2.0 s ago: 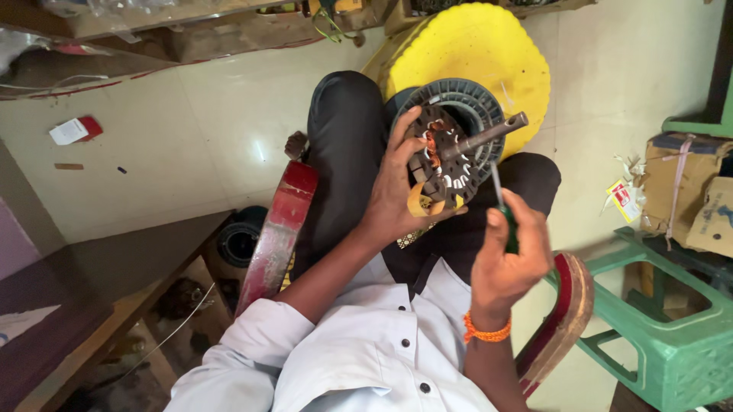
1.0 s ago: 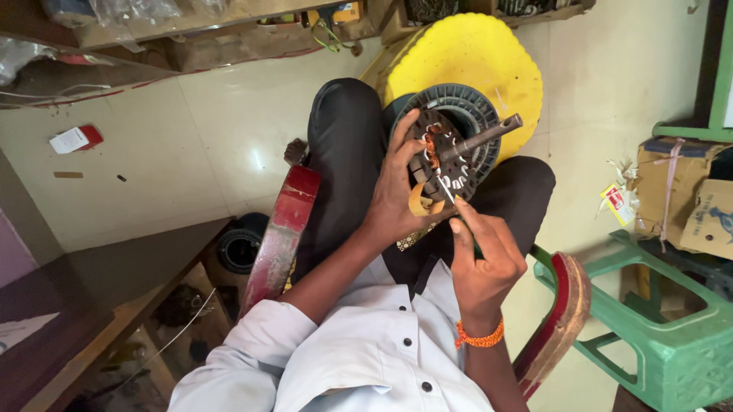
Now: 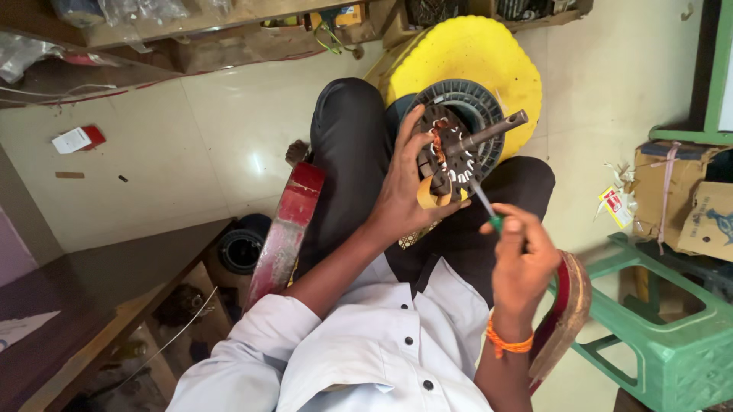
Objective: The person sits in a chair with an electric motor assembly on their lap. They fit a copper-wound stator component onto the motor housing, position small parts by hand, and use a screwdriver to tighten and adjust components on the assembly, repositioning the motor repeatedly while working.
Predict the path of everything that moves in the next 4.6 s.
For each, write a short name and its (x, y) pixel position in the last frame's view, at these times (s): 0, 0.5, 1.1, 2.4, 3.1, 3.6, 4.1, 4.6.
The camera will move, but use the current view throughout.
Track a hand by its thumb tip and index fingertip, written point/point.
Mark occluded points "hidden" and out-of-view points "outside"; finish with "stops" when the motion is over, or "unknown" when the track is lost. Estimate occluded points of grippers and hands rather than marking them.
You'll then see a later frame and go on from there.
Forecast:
copper-wound stator with shaft: (444, 154) (461, 149) (533, 149) (549, 106) stops
green-handled screwdriver: (493, 215) (540, 102) (504, 201) (593, 143) (593, 139) (593, 134) (588, 133) (583, 136)
left hand: (468, 203)/(430, 131) (470, 193)/(453, 103) (497, 168)/(543, 98) (543, 115)/(550, 89) (543, 116)/(550, 89) (539, 115)/(546, 87) (542, 114)/(548, 86) (535, 119)/(542, 91)
right hand: (511, 213)/(500, 204) (509, 121)/(521, 104) (497, 193)/(496, 186) (590, 146)/(604, 130) (598, 147)/(605, 138) (594, 146)/(602, 136) (591, 148)/(598, 134) (574, 144)/(578, 129)

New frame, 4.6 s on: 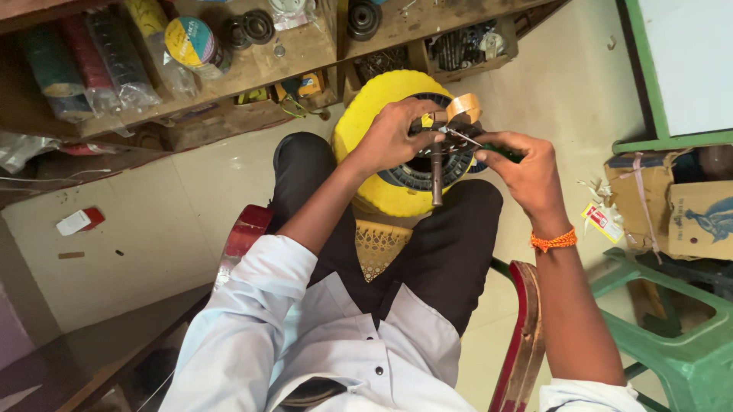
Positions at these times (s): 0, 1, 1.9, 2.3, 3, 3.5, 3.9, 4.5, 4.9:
copper-wound stator with shaft: (447, 126) (447, 125) (446, 128) (446, 125) (447, 128) (444, 135) (439, 156) (442, 182) (411, 205)
green-handled screwdriver: (483, 145) (464, 166) (466, 136) (483, 146) (487, 137) (501, 167) (536, 250) (547, 246) (536, 232)
left hand: (440, 137)/(441, 113) (444, 139)/(444, 115) (443, 140)/(445, 117) (448, 137)/(451, 112) (448, 139)/(451, 114) (444, 147)/(451, 122) (434, 165)/(444, 140) (422, 199)/(442, 159) (394, 110)/(386, 89)
right hand: (478, 154)/(478, 140) (465, 167)/(463, 148) (492, 144)/(482, 136) (484, 153)/(477, 141) (493, 151)/(483, 137) (513, 188)/(512, 173) (524, 237)/(529, 239) (534, 240)/(534, 243) (525, 227)/(520, 225)

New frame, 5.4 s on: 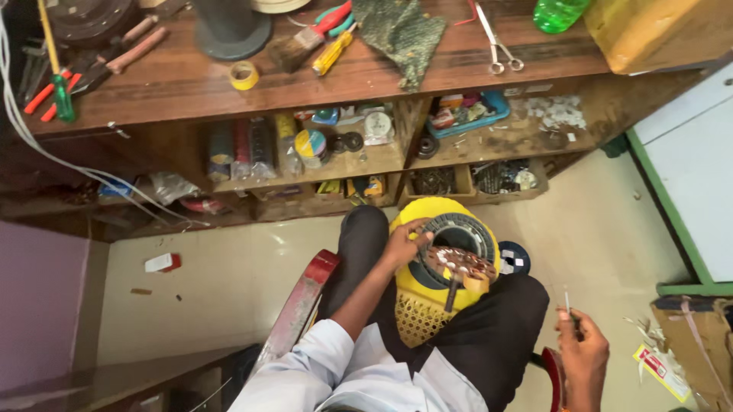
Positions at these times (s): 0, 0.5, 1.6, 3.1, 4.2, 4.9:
copper-wound stator with shaft: (459, 264) (459, 264) (459, 264) (459, 264) (459, 264) (474, 248)
green-handled screwdriver: (572, 317) (556, 173) hidden hidden hidden hidden
large grey ribbed spool housing: (456, 247) (451, 256) (458, 218) stops
thin winding wire with small guide sleeve: hidden hidden hidden hidden (438, 288) (465, 291)
left hand: (442, 225)/(440, 208) (439, 239)/(441, 218) (382, 254)/(399, 222) (408, 226)/(410, 221) (417, 282)/(419, 271) (455, 283)/(471, 247)
right hand: (563, 308)/(562, 303) (547, 177)/(554, 163) (493, 314)/(495, 295) (505, 264)/(507, 248) (463, 303)/(451, 298) (465, 290)/(462, 284)

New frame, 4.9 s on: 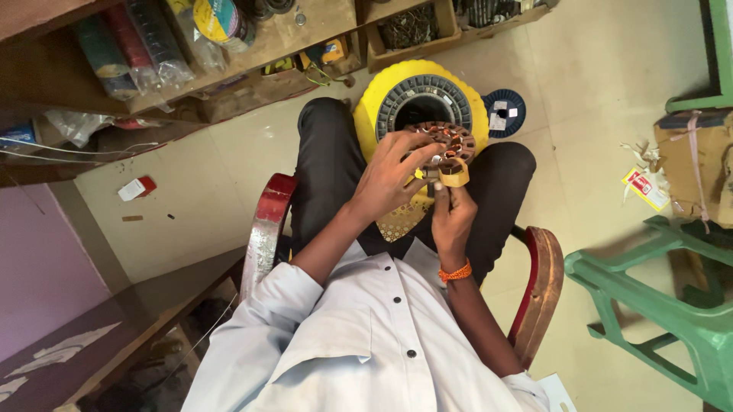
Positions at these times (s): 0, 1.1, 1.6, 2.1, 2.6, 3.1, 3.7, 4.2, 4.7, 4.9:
thin winding wire with small guide sleeve: (439, 183) (463, 190) (484, 164) (471, 151) (474, 161) (447, 119) (451, 136) (441, 215) (441, 209) (481, 200)
left hand: (426, 182)/(439, 145) (429, 168)/(446, 151) (433, 169)/(447, 150) (440, 175)/(447, 148) (444, 175)/(447, 147) (445, 173)/(445, 147) (445, 158)/(454, 108) (431, 161)/(449, 97) (427, 169)/(441, 108) (453, 200)/(444, 140)
right hand: (438, 184)/(436, 175) (460, 190)/(461, 193) (492, 164)/(494, 160) (480, 154)/(479, 147) (485, 159)/(483, 152) (456, 117)/(453, 114) (464, 139)/(465, 133) (453, 217)/(454, 216) (446, 210)/(445, 210) (482, 203)/(481, 202)

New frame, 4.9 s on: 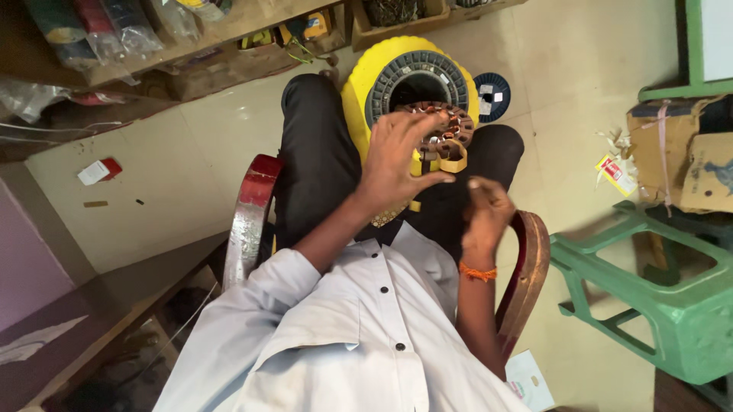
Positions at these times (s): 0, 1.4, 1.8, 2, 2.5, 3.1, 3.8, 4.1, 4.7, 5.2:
copper-wound stator with shaft: (442, 129) (440, 119) (442, 116) (439, 120) (439, 124) (439, 119) (440, 114) (439, 111) (441, 117) (436, 127)
thin winding wire with small guide sleeve: (471, 181) (434, 63) (457, 131) (458, 168) (446, 179) (498, 142) (449, 86) (436, 83) (449, 170) (460, 188)
left hand: (448, 179)/(441, 114) (423, 126)/(405, 95) (432, 125)/(432, 71) (434, 131)/(445, 63) (432, 129)/(454, 83) (447, 158)/(448, 126) (444, 146)/(444, 124) (430, 113)/(405, 75) (428, 125)/(453, 68) (433, 155)/(442, 108)
right hand: (472, 183)/(471, 182) (442, 62)/(439, 56) (469, 132)/(468, 121) (461, 172)/(466, 167) (449, 182)/(449, 183) (495, 145)/(501, 142) (451, 83)/(452, 79) (439, 80)/(444, 77) (452, 173)/(456, 169) (463, 189)/(459, 192)

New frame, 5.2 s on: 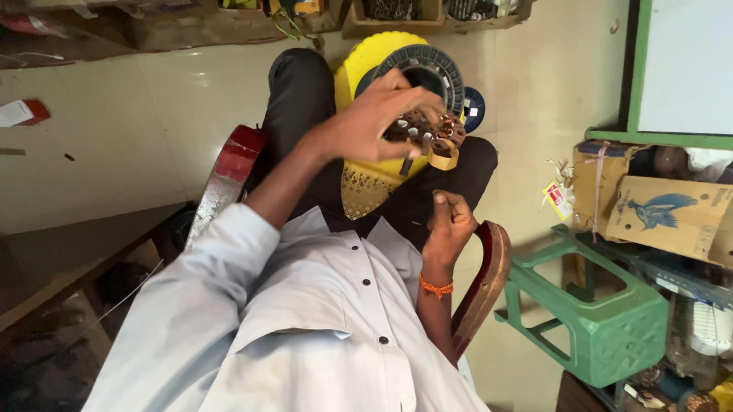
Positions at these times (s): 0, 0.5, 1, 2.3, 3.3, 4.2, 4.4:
copper-wound stator with shaft: (428, 128) (431, 130) (434, 124) (433, 129) (440, 143) (424, 128) (427, 129)
thin winding wire with small guide sleeve: (435, 192) (470, 169) (465, 133) (451, 165) (473, 174) (421, 181) (458, 162)
left hand: (421, 156)/(438, 111) (419, 152)/(433, 131) (422, 145)/(432, 132) (430, 137)/(441, 95) (443, 189)/(443, 137) (418, 157)/(424, 127) (419, 153)/(423, 135)
right hand: (438, 194)/(434, 196) (470, 170)/(472, 170) (470, 130)/(476, 130) (452, 167)/(458, 161) (476, 176)/(474, 174) (427, 187)/(425, 177) (463, 166)/(465, 160)

